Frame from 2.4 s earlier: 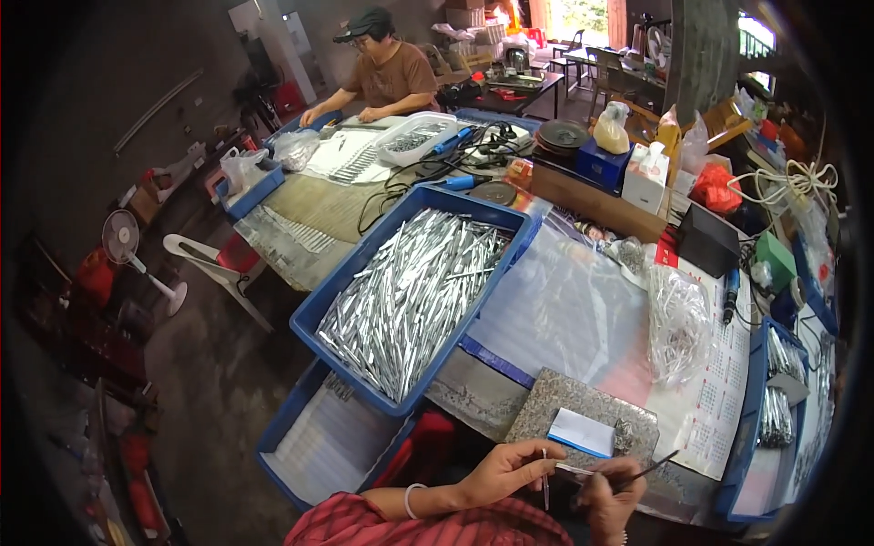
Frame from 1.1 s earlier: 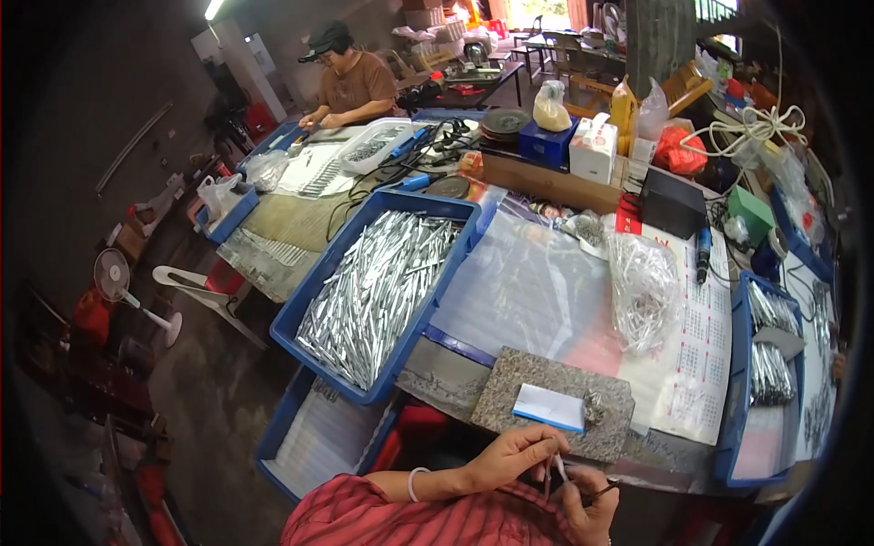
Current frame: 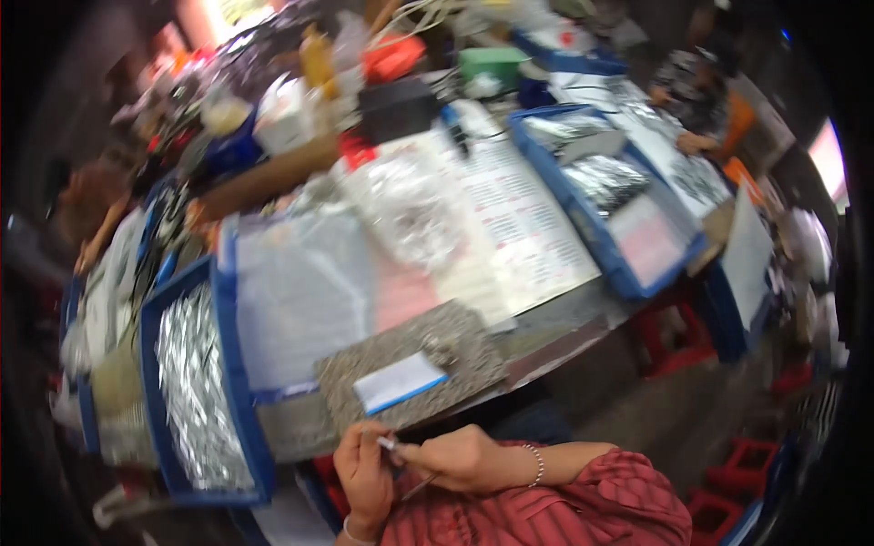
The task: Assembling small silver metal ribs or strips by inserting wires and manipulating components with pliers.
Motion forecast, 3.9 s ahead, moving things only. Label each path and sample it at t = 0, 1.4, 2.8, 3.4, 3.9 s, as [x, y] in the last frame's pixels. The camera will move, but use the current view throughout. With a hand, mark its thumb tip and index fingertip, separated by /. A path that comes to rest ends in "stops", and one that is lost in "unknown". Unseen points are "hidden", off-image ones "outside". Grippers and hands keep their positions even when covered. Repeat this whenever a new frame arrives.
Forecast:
small hammer with thin dark handle: [418, 487] [473, 425] [495, 388] [430, 384] [435, 379]
silver metal strip: [389, 446] [415, 442] [441, 432] [391, 435] [365, 417]
left hand: [370, 430]/[384, 431] [388, 434]/[404, 427] [427, 454]/[428, 438] [372, 454]/[379, 448] [344, 433]/[351, 434]
right hand: [421, 468]/[401, 451] [439, 447]/[428, 440] [453, 417]/[456, 412] [410, 416]/[404, 409] [422, 392]/[411, 391]

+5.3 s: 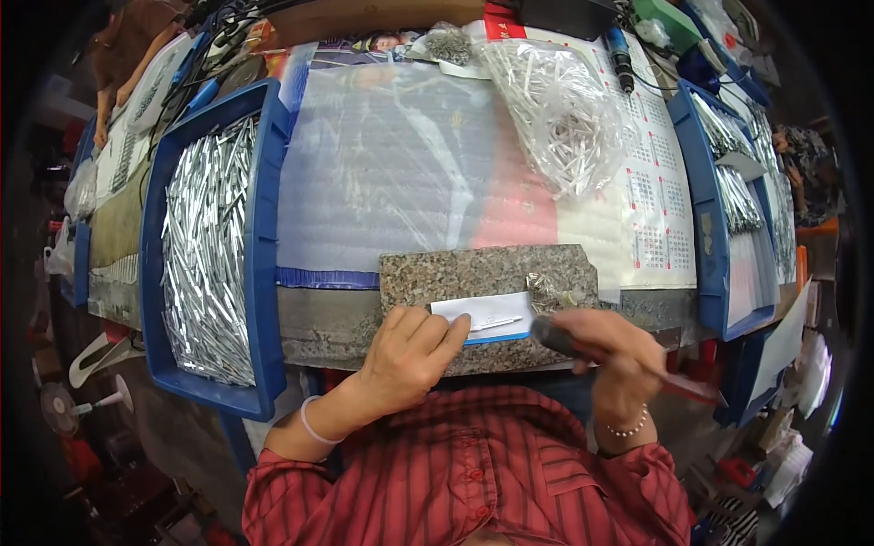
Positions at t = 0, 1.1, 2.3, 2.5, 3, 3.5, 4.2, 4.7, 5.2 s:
small hammer with thin dark handle: [621, 362] [537, 350] [633, 374] [590, 351] [568, 366] [570, 359] [547, 376] [494, 384] [466, 401]
silver metal strip: [485, 326] [453, 332] [467, 339] [478, 383] [490, 403] [492, 409] [469, 415] [300, 398] [237, 368]
left hand: [446, 348]/[463, 320] [432, 343]/[434, 333] [410, 353]/[410, 345] [418, 389]/[419, 387] unknown
right hand: [611, 355]/[582, 346] [475, 343]/[485, 331] [599, 359]/[572, 353] [569, 360]/[544, 359] [546, 378]/[523, 386] [547, 374]/[524, 387] [501, 406]/[500, 400] [468, 410]/[467, 407] unknown

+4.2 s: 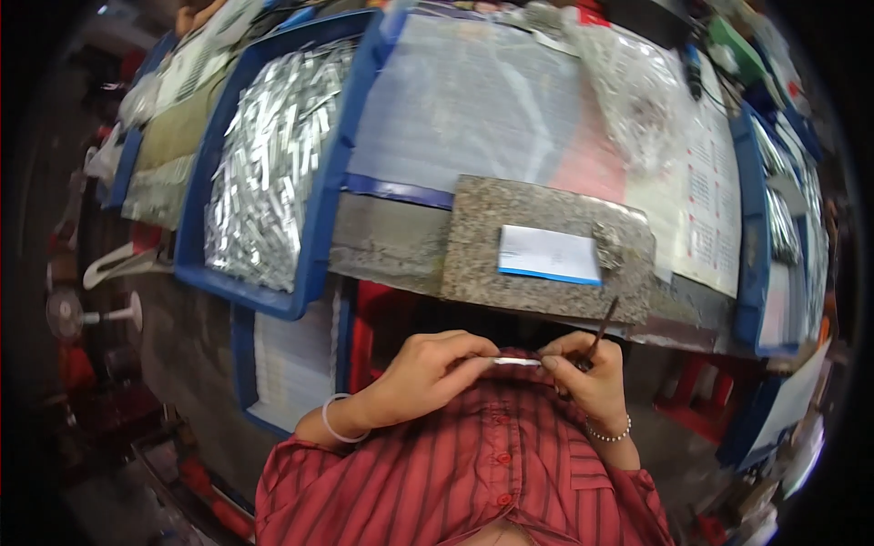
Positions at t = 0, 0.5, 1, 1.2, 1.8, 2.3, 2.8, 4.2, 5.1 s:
small hammer with thin dark handle: [598, 337] [547, 332] [514, 347] [501, 352] [446, 326] [453, 323] [459, 317] [460, 343] [463, 357]
silver metal strip: [513, 362] [329, 323] [268, 286] [274, 303] [407, 380] [412, 374] [311, 323] hidden hidden
left hand: [486, 362]/[493, 353] [317, 341]/[322, 337] [263, 287]/[263, 287] [270, 304]/[275, 301] [377, 407]/[399, 387] [389, 397]/[409, 379] [306, 347]/[309, 343] [260, 247]/[261, 245] [231, 236]/[229, 231]
right hand: [548, 360]/[547, 354] [513, 356]/[511, 356] unknown

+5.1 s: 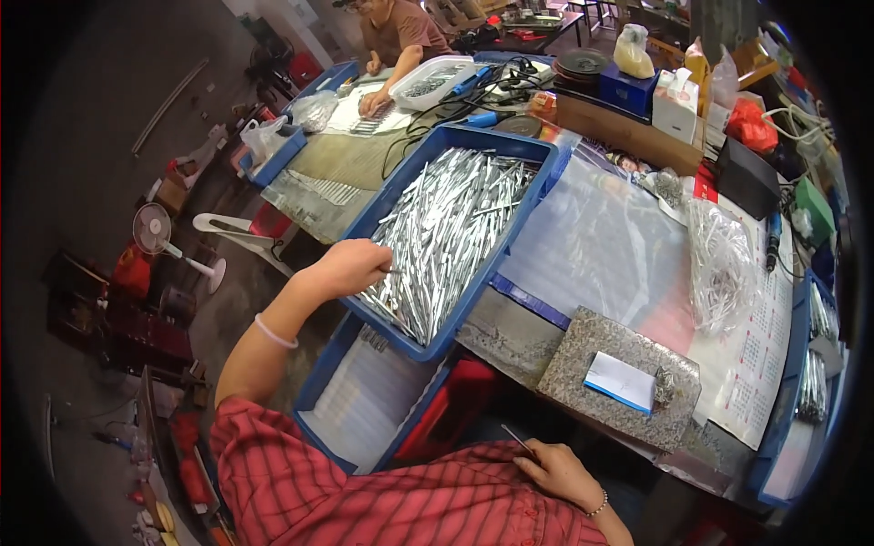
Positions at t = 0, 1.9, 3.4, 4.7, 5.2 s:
small hammer with thin dark handle: [520, 442] [732, 280] [622, 447] [637, 440] [635, 440]
silver metal strip: [391, 270] [557, 438] [570, 445] [578, 448] [576, 449]
left hand: [381, 276]/[380, 272] [548, 415]/[556, 417] [571, 426]/[580, 427] [579, 431]/[588, 433] [573, 432]/[586, 432]
right hand: [517, 462]/[524, 453] [724, 312]/[728, 308] [587, 454]/[584, 439] [598, 451]/[601, 430] [596, 451]/[597, 432]

